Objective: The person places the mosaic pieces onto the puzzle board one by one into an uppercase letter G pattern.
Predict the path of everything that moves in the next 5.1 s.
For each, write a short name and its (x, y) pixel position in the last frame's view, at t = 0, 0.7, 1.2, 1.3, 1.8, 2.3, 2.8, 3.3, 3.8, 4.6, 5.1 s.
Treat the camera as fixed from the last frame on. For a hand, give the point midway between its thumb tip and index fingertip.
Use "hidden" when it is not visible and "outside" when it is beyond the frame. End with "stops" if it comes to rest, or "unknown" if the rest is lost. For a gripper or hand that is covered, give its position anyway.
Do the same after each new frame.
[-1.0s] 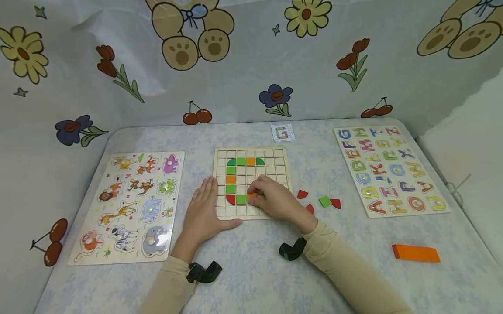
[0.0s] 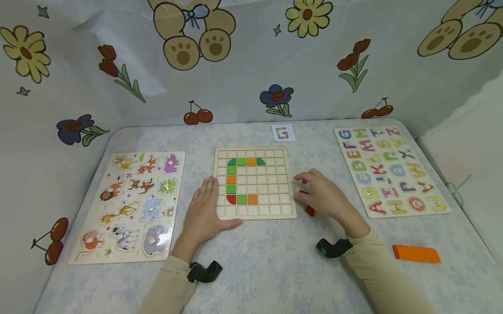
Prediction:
red quarter-circle tile: (303, 192) (305, 189) (273, 193) (268, 195) (263, 197) stops
light green square tile: (325, 200) (325, 200) (325, 200) (325, 200) (325, 200) (325, 200) (325, 200) (324, 200) (299, 185) (263, 188) (262, 188)
right hand: (297, 189) (306, 191) (274, 195) (270, 198) (263, 202) (265, 203) (317, 200) (327, 203) (302, 187) (264, 189) (268, 191)

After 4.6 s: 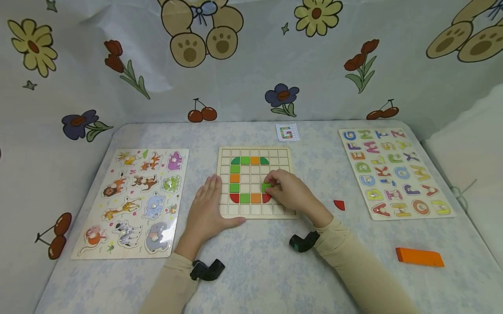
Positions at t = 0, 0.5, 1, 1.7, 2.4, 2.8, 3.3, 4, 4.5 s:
red quarter-circle tile: (340, 205) (340, 205) (339, 204) (338, 202) (330, 200) (331, 202) (320, 194) (265, 179) (265, 178)
right hand: (268, 189) (272, 191) (317, 195) (337, 205) (336, 208) (335, 206) (325, 197) (270, 180) (272, 182)

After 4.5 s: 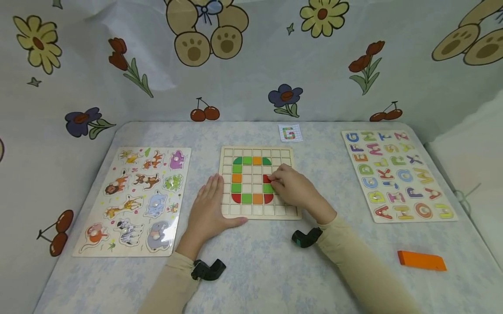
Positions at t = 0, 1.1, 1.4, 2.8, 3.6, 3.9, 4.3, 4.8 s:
red quarter-circle tile: hidden (315, 204) (316, 205) (316, 203) (280, 181) (262, 177) (258, 178) (257, 180)
right hand: (274, 182) (316, 208) (317, 208) (320, 207) (284, 182) (264, 178) (260, 178) (261, 182)

